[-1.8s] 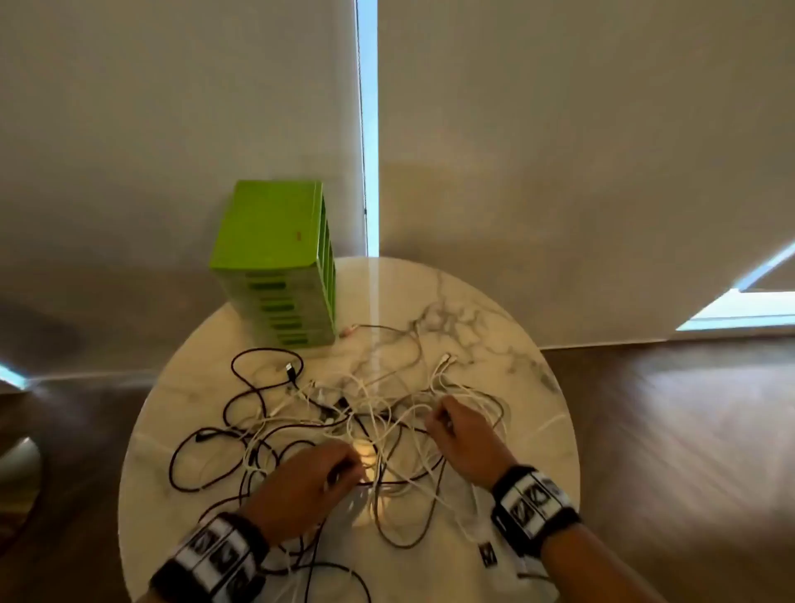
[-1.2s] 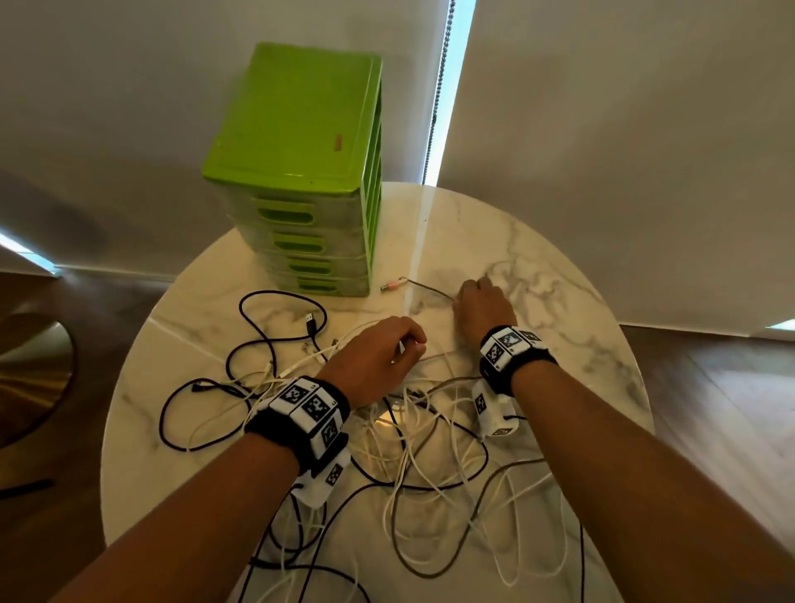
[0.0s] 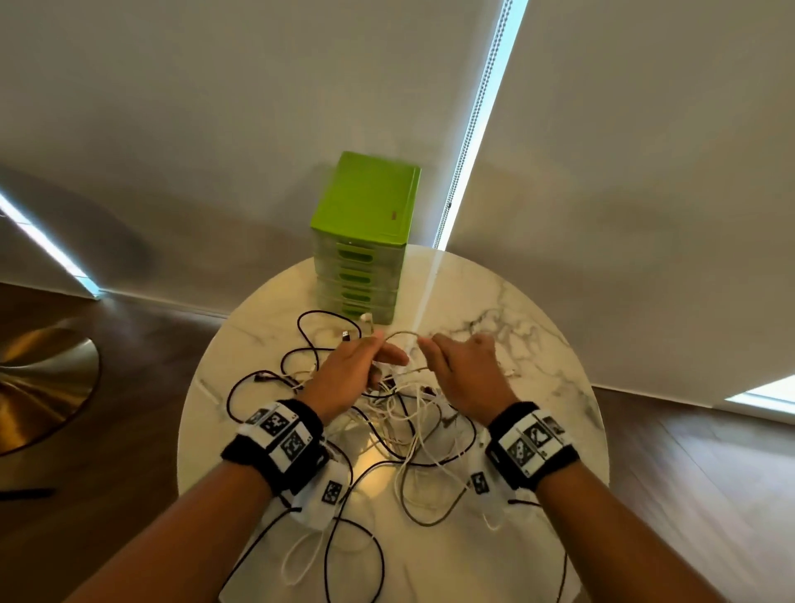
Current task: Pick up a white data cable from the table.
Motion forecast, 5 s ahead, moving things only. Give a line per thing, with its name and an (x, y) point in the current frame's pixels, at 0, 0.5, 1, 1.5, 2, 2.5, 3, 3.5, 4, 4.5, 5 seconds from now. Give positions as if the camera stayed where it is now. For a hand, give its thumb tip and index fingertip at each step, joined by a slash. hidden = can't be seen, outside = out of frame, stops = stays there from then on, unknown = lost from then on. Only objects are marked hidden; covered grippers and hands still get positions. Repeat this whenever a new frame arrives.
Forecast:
pale data cable with pink plug: (400, 333) (391, 377) (409, 373) (402, 361) (483, 331) (630, 505) (590, 513) (575, 457) (473, 479) (458, 520) (449, 500)
left hand: (377, 330)/(404, 361) (341, 290)/(349, 321) (391, 349)/(403, 387) (360, 307)/(367, 332) (423, 319)/(425, 337) (630, 463)/(602, 474) (582, 445)/(584, 480) (524, 377)/(542, 391) (474, 335)/(502, 344) (441, 378)/(456, 385) (440, 368)/(454, 377)
right hand: (423, 341)/(429, 364) (428, 390)/(438, 424) (432, 349)/(436, 373) (440, 395)/(448, 418) (474, 390)/(462, 373) (604, 552)/(610, 505) (571, 578)/(598, 521) (610, 500)/(600, 508) (481, 552)/(488, 565) (479, 433)/(469, 407) (479, 415)/(478, 424)

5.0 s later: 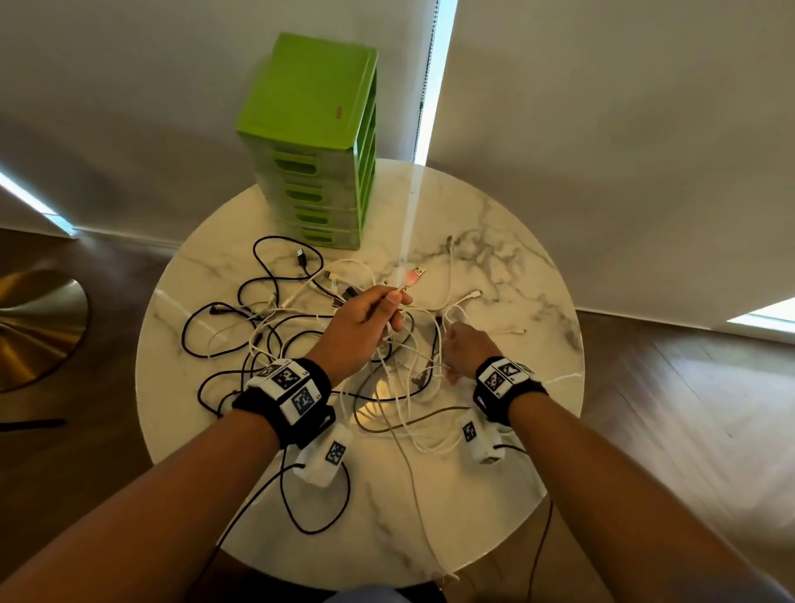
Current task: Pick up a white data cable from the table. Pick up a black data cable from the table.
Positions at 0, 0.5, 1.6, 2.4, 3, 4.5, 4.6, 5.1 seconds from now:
pale data cable with pink plug: (391, 429) (389, 428) (405, 427) (351, 491) (389, 495) (359, 505) (353, 504) (389, 512)
black data cable: (437, 338) (435, 321) (424, 294) (381, 311) (373, 325) (372, 308) (394, 277) (435, 309)
left hand: (391, 292)/(408, 302) (387, 305)/(401, 313) (405, 296)/(428, 298) (283, 182)/(330, 202) (328, 237)/(352, 272) (283, 183)/(310, 218) (334, 231)/(351, 265) (470, 307)/(463, 327)
right hand: (447, 342)/(445, 351) (427, 335)/(440, 339) (436, 308)/(437, 308) (445, 341)/(450, 373) (393, 363)/(397, 402) (434, 354)/(442, 396) (436, 329)/(438, 370) (466, 353)/(465, 355)

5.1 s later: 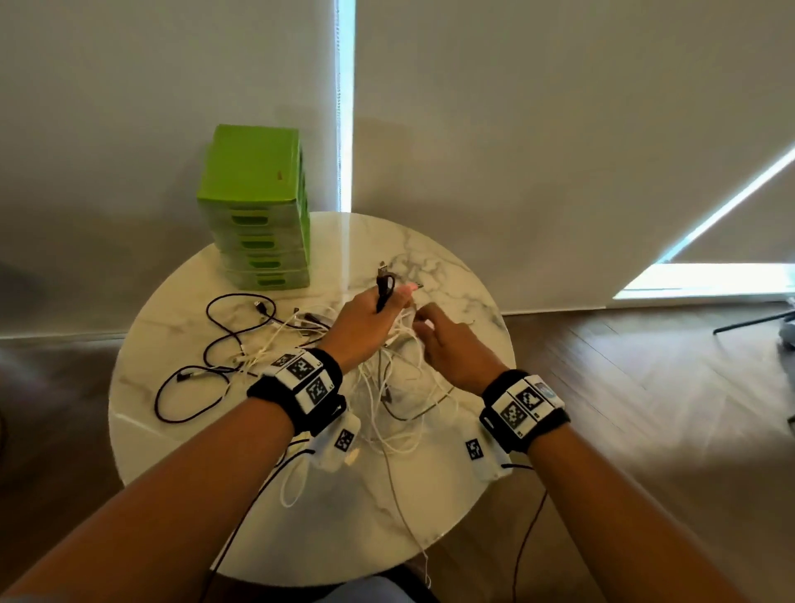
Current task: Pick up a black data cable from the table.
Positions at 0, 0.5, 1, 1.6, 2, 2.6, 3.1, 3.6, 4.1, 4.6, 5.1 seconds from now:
pale data cable with pink plug: (385, 454) (461, 441) (452, 432) (436, 418) (438, 413) (357, 239) (408, 371) (399, 367) (326, 255) (334, 272) (340, 412)
black data cable: (385, 296) (491, 411) (518, 363) (461, 351) (456, 390) (399, 341) (415, 365) (407, 363) (390, 352) (390, 384) (331, 400)
white data cable: (395, 291) (395, 291) (395, 291) (395, 291) (395, 291) (395, 291) (393, 281) (380, 284) (366, 253) (341, 308) (284, 324)
left hand: (409, 283)/(408, 305) (492, 328)/(503, 351) (478, 330)/(486, 355) (446, 305)/(454, 326) (428, 298)/(423, 306) (365, 256)/(368, 266) (348, 273)/(360, 274) (356, 283)/(364, 284) (328, 272)/(342, 271) (328, 277)/(343, 301) (155, 237)/(183, 264)
right hand: (415, 322)/(415, 327) (504, 449)/(510, 408) (546, 391)/(540, 403) (474, 362)/(466, 366) (465, 419)/(482, 385) (396, 388)/(398, 379) (393, 291)/(397, 288) (385, 289)/(392, 291) (373, 265)/(378, 274) (339, 325)/(346, 337) (335, 340)/(353, 364)

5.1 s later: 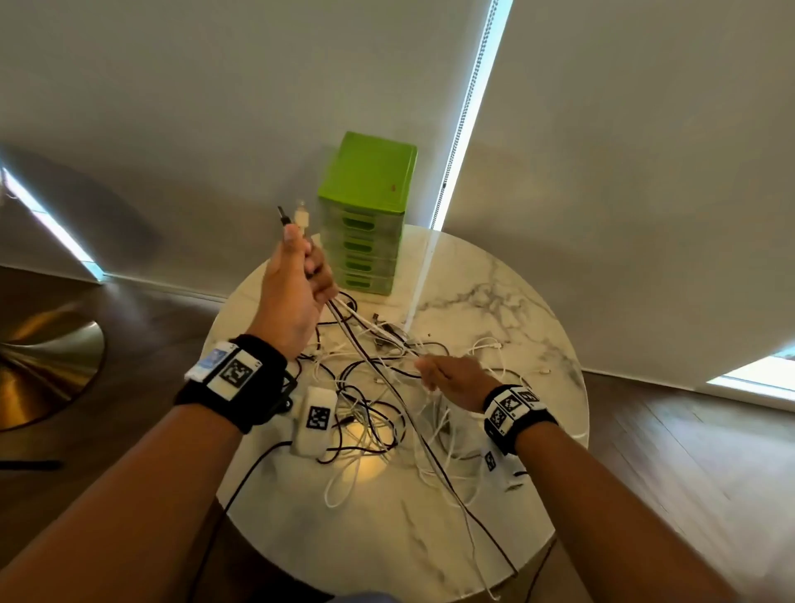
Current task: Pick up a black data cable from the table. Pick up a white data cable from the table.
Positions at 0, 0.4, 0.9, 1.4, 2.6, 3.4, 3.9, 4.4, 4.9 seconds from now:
pale data cable with pink plug: (416, 435) (378, 461) (393, 470) (369, 457) (384, 464) (382, 473) (394, 487) (474, 494) (481, 532)
black data cable: (410, 420) (370, 458) (393, 451) (364, 451) (360, 457) (370, 460) (377, 502) (447, 546) (461, 565)
white data cable: (376, 331) (368, 316) (384, 338) (382, 318) (415, 298) (384, 302) (456, 341) (550, 418) (642, 514)
left hand: (292, 228)/(309, 257) (360, 291)/(372, 315) (356, 264)/(372, 276) (342, 250)/(356, 259) (386, 289)/(382, 308) (349, 228)/(352, 246) (426, 313)/(421, 323) (568, 352)/(550, 359) (616, 436)/(579, 450)
right hand: (416, 358)/(425, 385) (380, 309)/(386, 334) (396, 354)/(406, 380) (407, 325)/(399, 326) (431, 333)/(432, 353) (430, 382)/(435, 396) (450, 335)/(440, 333) (539, 463)/(557, 461) (597, 560)/(632, 521)

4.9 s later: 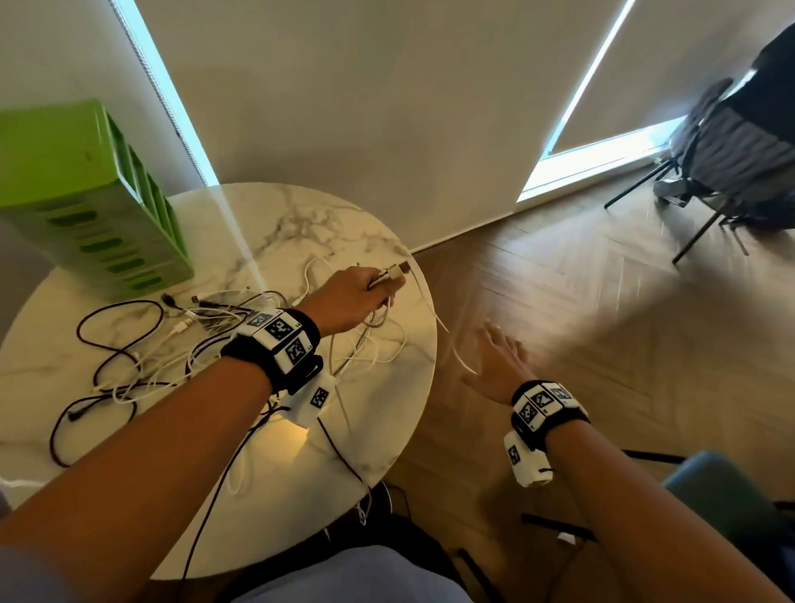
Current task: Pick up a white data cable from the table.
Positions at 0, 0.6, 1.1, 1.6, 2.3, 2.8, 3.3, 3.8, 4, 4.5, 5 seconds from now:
pale data cable with pink plug: (343, 416) (351, 396) (347, 393) (349, 383) (221, 437) (14, 527) outside outside (18, 468) (93, 295) (145, 295)
black data cable: (338, 451) (336, 455) (329, 453) (328, 453) (216, 448) (25, 553) outside outside (18, 481) (104, 287) (169, 277)
white data cable: (439, 320) (406, 330) (401, 341) (341, 301) (139, 345) outside outside outside outside (124, 315) (156, 290)
white data cable: hidden hidden hidden hidden hidden hidden hidden hidden hidden (238, 290) (285, 297)
left hand: (402, 276)/(383, 304) (374, 249)/(382, 273) (340, 234)/(353, 255) (346, 236)/(346, 241) (112, 270)/(158, 296) outside outside outside outside/(39, 365) (117, 298)/(146, 304) (161, 294)/(189, 294)
right hand: (457, 372)/(469, 329) (440, 358)/(429, 356) (427, 298)/(422, 311) (331, 320)/(330, 305) (132, 367)/(143, 385) outside outside outside (31, 424)/(1, 403) (235, 292)/(241, 295) (263, 266)/(269, 265)

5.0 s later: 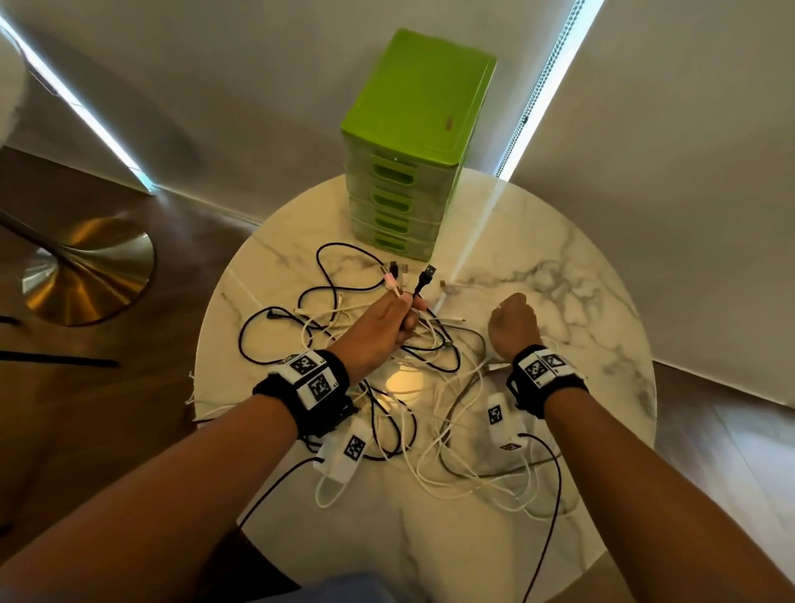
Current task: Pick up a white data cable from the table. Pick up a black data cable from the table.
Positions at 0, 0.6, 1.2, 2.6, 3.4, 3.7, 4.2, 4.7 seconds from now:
pale data cable with pink plug: (391, 283) (421, 285) (389, 276) (261, 165) (346, 225) (261, 166) (163, 213) outside
black data cable: (422, 282) (442, 278) (424, 284) (298, 251) (368, 231) (294, 166) (194, 226) outside
white data cable: (402, 286) (431, 307) (407, 279) (290, 224) (352, 246) (276, 188) (179, 224) outside
white data cable: (491, 354) (446, 322) (409, 372) (382, 327) (398, 330) (391, 302) (252, 360) (73, 400)
left hand: (404, 294)/(424, 309) (421, 285)/(452, 304) (409, 281)/(426, 314) (277, 144)/(291, 182) (384, 240)/(395, 273) (310, 172)/(336, 182) (206, 229)/(235, 248) outside/(27, 311)
right hand: (497, 311)/(501, 310) (455, 346)/(453, 351) (405, 399)/(398, 427) (453, 426)/(461, 459) (415, 377)/(417, 412) (469, 381)/(463, 402) (282, 357)/(283, 357) (151, 450)/(156, 440)

